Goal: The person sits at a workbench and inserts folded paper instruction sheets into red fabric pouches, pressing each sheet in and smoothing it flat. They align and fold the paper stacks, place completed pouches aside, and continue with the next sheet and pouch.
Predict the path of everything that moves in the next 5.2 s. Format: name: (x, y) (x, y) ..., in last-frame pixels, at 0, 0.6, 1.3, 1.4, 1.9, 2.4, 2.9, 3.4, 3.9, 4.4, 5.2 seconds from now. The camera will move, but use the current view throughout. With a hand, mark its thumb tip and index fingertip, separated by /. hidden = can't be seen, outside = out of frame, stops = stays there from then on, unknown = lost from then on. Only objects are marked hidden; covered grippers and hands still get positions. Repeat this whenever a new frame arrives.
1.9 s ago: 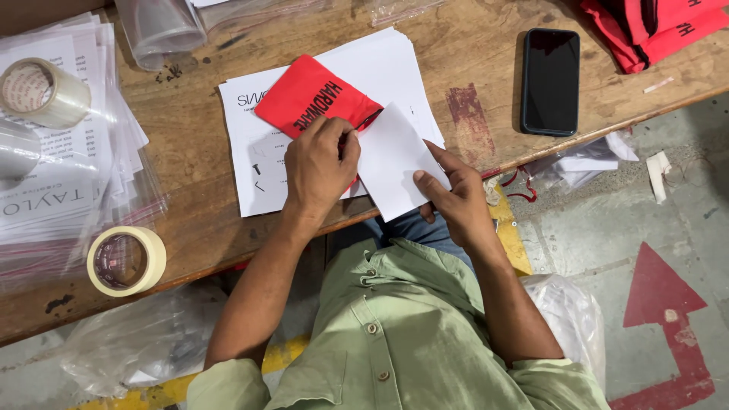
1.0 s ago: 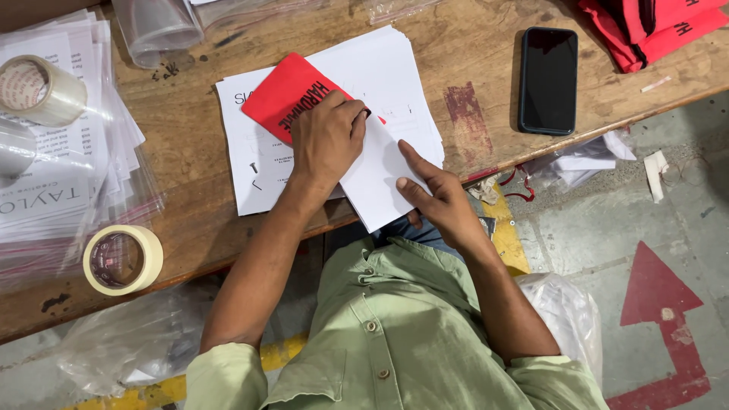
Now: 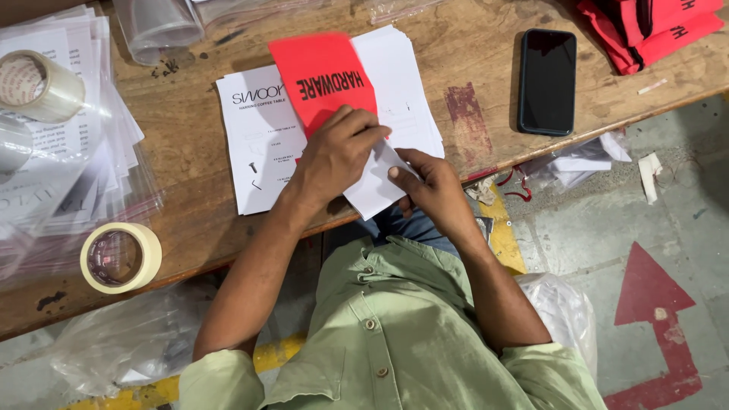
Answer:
red HARDWARE fabric pouch: (326, 84) (313, 92) (300, 87) (326, 78) (324, 83) (346, 93) (361, 107) (376, 95) outside hidden hidden
folded white paper: (376, 184) (374, 151) (382, 157) (388, 160) (385, 147) (411, 134) hidden hidden hidden hidden hidden
left hand: (367, 139)/(382, 127) (324, 158)/(326, 129) (362, 113)/(365, 98) (372, 126)/(379, 112) (355, 142)/(362, 128) (372, 155)/(378, 138) (372, 157)/(384, 142) (357, 168)/(386, 146) (354, 163)/(357, 139) (370, 203)/(361, 156) (369, 195)/(361, 172)
right hand: (391, 172)/(386, 160) (401, 160)/(405, 139) (408, 153)/(403, 139) (407, 151)/(401, 138) (409, 140)/(409, 133) (405, 142)/(411, 149) (385, 153)/(421, 103) (407, 116)/(424, 66) outside (423, 44)/(418, 19) (414, 118)/(406, 92)

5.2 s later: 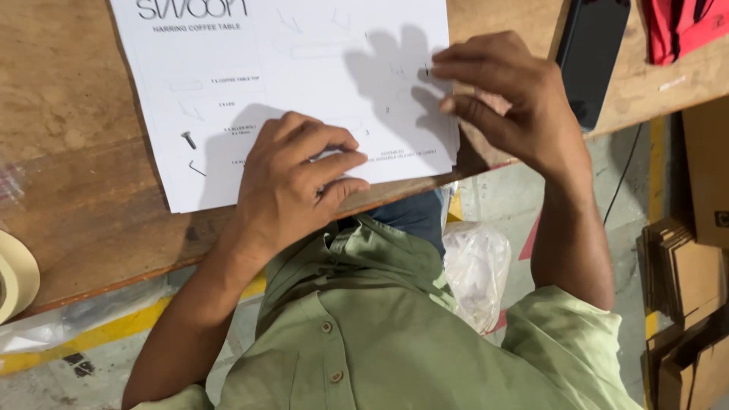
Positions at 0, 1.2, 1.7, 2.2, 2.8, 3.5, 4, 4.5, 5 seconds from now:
Swoon assembly instruction sheet: (290, 80) (290, 80) (290, 80) (290, 80) (289, 91) (305, 83) (293, 68) (291, 66) (297, 55)
left hand: (367, 193)/(361, 162) (371, 206)/(366, 166) (368, 207)/(363, 175) (363, 208)/(360, 174) (370, 210)/(362, 171) (306, 150)/(324, 137) (314, 145)/(320, 137) (310, 139)/(318, 128) (321, 131)/(315, 113)
right hand: (444, 102)/(443, 63) (451, 178)/(444, 151) (550, 334)/(541, 273) (430, 196)/(429, 148) (432, 175)/(425, 150) (518, 210)/(538, 163) outside outside outside

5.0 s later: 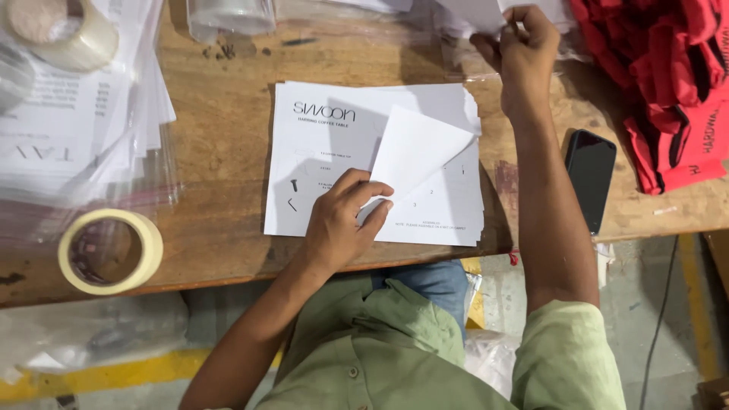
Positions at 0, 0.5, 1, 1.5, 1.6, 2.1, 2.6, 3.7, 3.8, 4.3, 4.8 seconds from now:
Swoon assembly instruction sheet: (376, 157) (349, 111) (397, 202) (412, 179) (413, 183) (428, 195) (406, 199) (391, 204) stops
white printed text sheet: (484, 14) (530, 204) (488, 221) (454, 276) (464, 275) hidden hidden hidden hidden hidden hidden
left hand: (389, 208)/(388, 196) (361, 191)/(349, 164) (410, 255)/(398, 261) (425, 252)/(421, 257) (440, 262)/(439, 262) (370, 162)/(328, 90) (353, 163)/(359, 134) (336, 164)/(333, 160) (336, 160)/(331, 161) (335, 165)/(330, 162) (341, 164)/(334, 159)
right hand: (510, 24)/(500, 18) (584, 239)/(585, 238) (565, 230)/(552, 220) (547, 197)/(547, 176) (518, 215)/(543, 180) (519, 215)/(531, 182) (497, 225)/(525, 188) (461, 289)/(510, 249) (460, 291)/(508, 251) (464, 287)/(499, 256) (459, 294)/(491, 260)

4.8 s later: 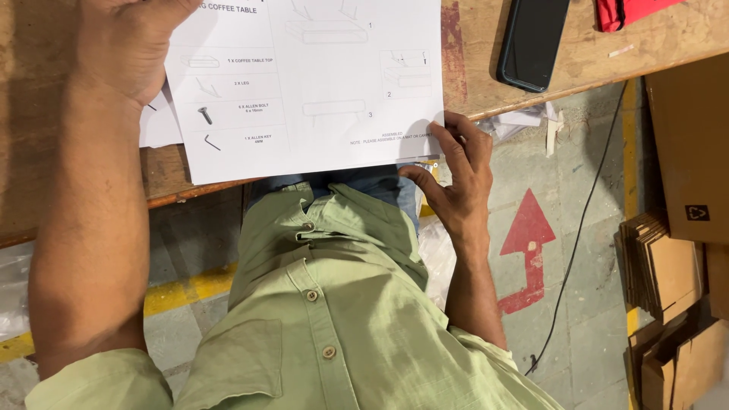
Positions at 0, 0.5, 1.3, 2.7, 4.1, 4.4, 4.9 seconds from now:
Swoon assembly instruction sheet: (308, 75) (306, 77) (323, 53) (271, 18) (284, 47) (291, 48) outside
left hand: outside outside outside outside outside outside (315, 54)/(327, 6)
right hand: (396, 174)/(429, 128) (399, 169)/(430, 131) (457, 97)/(494, 70) (330, 114)/(282, 71) (335, 133)/(355, 68) (377, 129)/(380, 88) outside

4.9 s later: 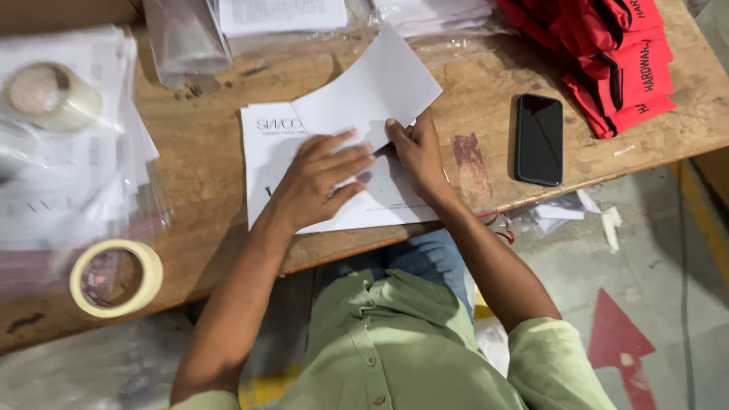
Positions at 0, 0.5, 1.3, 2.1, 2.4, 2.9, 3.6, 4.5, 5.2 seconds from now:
Swoon assembly instruction sheet: (370, 93) (352, 115) (340, 122) (341, 121) (337, 118) (343, 116) (348, 117) (363, 131) (363, 134)
left hand: (358, 177)/(364, 149) (348, 176)/(347, 169) (332, 158)/(343, 156) (336, 158)/(343, 157) (332, 156)/(344, 159) (328, 160)/(345, 159) (361, 164)/(359, 169) (331, 141)/(329, 144) (339, 139)/(348, 130)
right hand: (391, 119)/(403, 100) (391, 146)/(366, 116) (373, 157)/(342, 139) (376, 155)/(342, 137) (371, 155)/(340, 137) (386, 143)/(398, 91) (404, 168)/(394, 137) (404, 162)/(398, 135) (352, 104)/(352, 67)

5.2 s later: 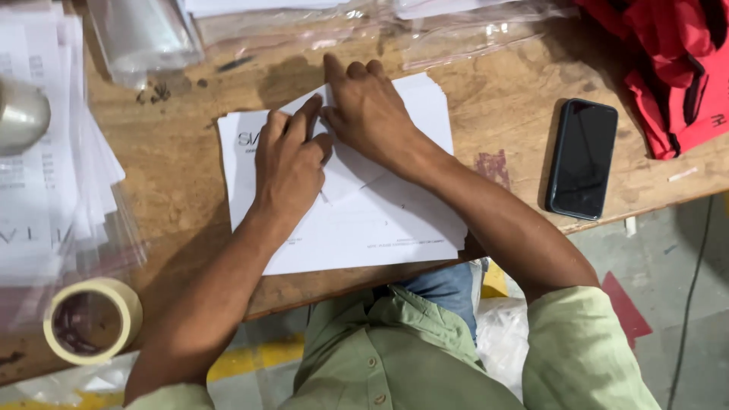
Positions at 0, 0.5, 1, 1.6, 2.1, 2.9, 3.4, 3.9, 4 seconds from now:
Swoon assembly instruction sheet: (345, 154) (331, 133) (325, 117) (218, 68) (350, 219) (424, 134) (397, 137) (399, 116) (465, 116)
red HARDWARE fabric pouch: hidden hidden hidden (333, 45) (282, 135) (308, 147) (316, 150) (320, 172) (311, 174)
left hand: (314, 162)/(326, 151) (304, 123)/(287, 85) (284, 102)/(277, 97) (173, 84)/(159, 76) (320, 167)/(357, 150) (386, 148)/(381, 153) (373, 171)/(377, 169) (367, 223)/(353, 203) (358, 207)/(348, 193)
right hand: (331, 113)/(330, 63) (312, 88)/(332, 98) unknown

